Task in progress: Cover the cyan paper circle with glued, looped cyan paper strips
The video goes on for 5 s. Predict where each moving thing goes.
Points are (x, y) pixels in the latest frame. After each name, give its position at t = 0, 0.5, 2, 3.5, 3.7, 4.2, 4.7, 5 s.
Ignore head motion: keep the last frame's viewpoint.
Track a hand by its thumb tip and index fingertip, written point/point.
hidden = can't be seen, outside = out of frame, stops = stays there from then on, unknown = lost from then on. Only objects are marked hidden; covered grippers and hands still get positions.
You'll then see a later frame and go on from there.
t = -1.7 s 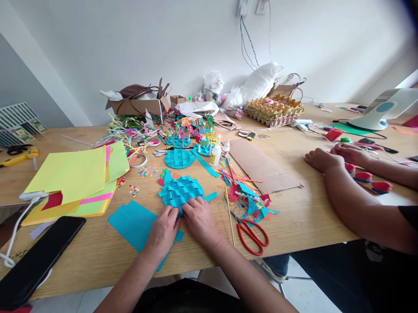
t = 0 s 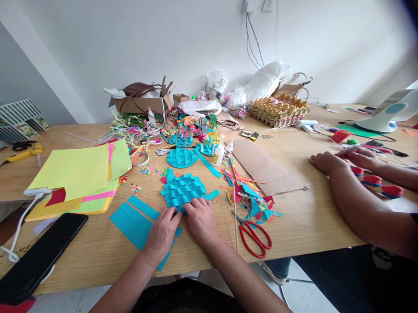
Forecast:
thin wooden stick: (236, 226) (236, 226) (222, 230) (222, 230) (221, 230) (221, 230) (228, 241) (228, 241)
right hand: (184, 210)/(185, 213) (185, 210)/(186, 213) (203, 221)/(192, 211) (201, 219)/(192, 210) (202, 219)/(192, 210) (206, 217)/(195, 207) (210, 207)/(202, 207) (210, 210)/(201, 208)

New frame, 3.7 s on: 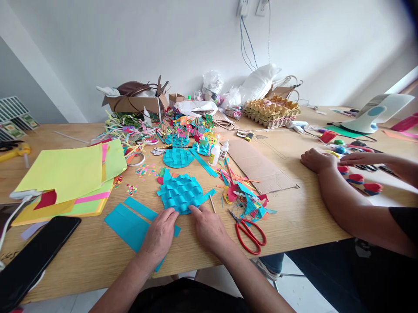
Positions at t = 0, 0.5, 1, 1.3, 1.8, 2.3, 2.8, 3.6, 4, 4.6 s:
thin wooden stick: (218, 229) (218, 229) (224, 240) (224, 240) (223, 240) (219, 234) (219, 233) (219, 238) (219, 233) (218, 220)
left hand: (171, 220)/(181, 214) (170, 219)/(180, 214) (172, 219)/(179, 214) (173, 220)/(179, 214) (172, 220)/(179, 214) (172, 220)/(180, 214) (167, 221)/(176, 217) (168, 224)/(178, 217) (170, 224)/(178, 216) (189, 212)/(196, 207)
right hand: (199, 218)/(189, 209) (202, 216)/(192, 206) (207, 206)/(199, 206) (207, 209)/(198, 207) (206, 208)/(197, 206) (215, 207)/(210, 209) (216, 218)/(212, 221) (203, 207)/(199, 210) (212, 201)/(210, 204) (226, 225)/(219, 225)

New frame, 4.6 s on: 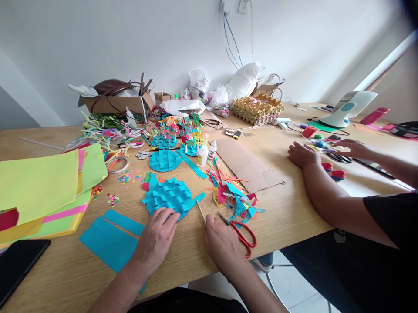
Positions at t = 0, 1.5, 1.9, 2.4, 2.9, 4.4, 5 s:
thin wooden stick: (206, 227) (216, 228) stops
left hand: (175, 221)/(183, 215) (158, 235)/(165, 224) (155, 236)/(165, 225) (156, 235)/(166, 223) stops
right hand: (216, 230)/(209, 230) (197, 217)/(186, 211) (197, 216)/(186, 210) (198, 215)/(187, 207) (188, 224)/(177, 214) (198, 216)/(188, 207) (197, 215)/(188, 207)

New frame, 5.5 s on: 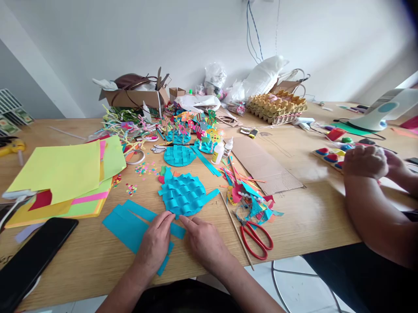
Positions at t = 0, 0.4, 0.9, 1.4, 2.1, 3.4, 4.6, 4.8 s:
left hand: (169, 223)/(177, 215) (168, 225)/(179, 215) (167, 224)/(179, 215) (167, 225)/(179, 215) (168, 225)/(182, 215) (158, 226)/(162, 215) (158, 210)/(156, 197) (159, 209)/(158, 196)
right hand: (192, 229)/(179, 216) (188, 227)/(179, 215) (187, 227)/(177, 214) (200, 225)/(192, 212) (200, 220)/(190, 210) (223, 237)/(215, 224) (217, 208)/(211, 199) (216, 207)/(210, 198)

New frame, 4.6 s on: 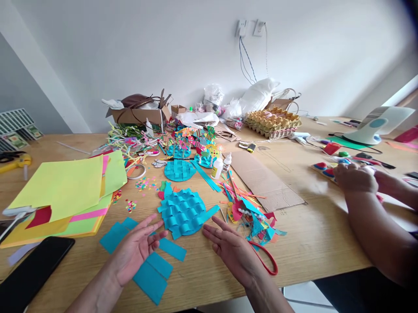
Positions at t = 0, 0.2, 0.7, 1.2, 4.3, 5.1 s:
cyan paper circle with looped strips: (183, 213) (183, 213) (183, 207) (184, 203) (183, 207) (183, 207)
single cyan paper strip: (206, 177) (206, 177) (206, 177) (206, 177) (198, 175) (137, 254)
left hand: (156, 229)/(155, 214) (158, 227)/(157, 213) (160, 220)/(163, 213) (168, 210)/(167, 212) (123, 272)/(129, 262) (90, 273)/(104, 250)
right hand: (216, 228)/(211, 216) (215, 226)/(210, 215) (213, 223)/(209, 215) (210, 218)/(208, 214) (209, 190)/(207, 188) (147, 260)/(141, 258)

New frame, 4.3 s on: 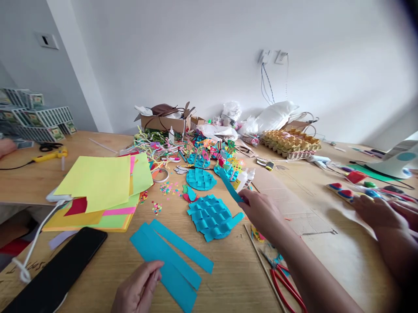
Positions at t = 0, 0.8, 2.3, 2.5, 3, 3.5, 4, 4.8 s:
bunch of cyan paper strips: (169, 259) (166, 264) (166, 258) (164, 258) (166, 273) (165, 280) (171, 251) (163, 250)
single cyan paper strip: (229, 186) (169, 258) hidden hidden hidden hidden hidden hidden
left hand: (162, 274)/(164, 265) (130, 270)/(134, 249) (144, 278)/(148, 253) (145, 281)/(145, 255) (139, 284)/(144, 256) (149, 278)/(153, 250) (153, 275)/(157, 249) (143, 248)/(155, 244)
right hand: (241, 203)/(237, 201) (178, 266)/(170, 263) (167, 262)/(172, 247) (170, 268)/(174, 250) (172, 266)/(171, 265) (165, 272)/(161, 271) (178, 256)/(170, 257) (185, 253)/(177, 255)

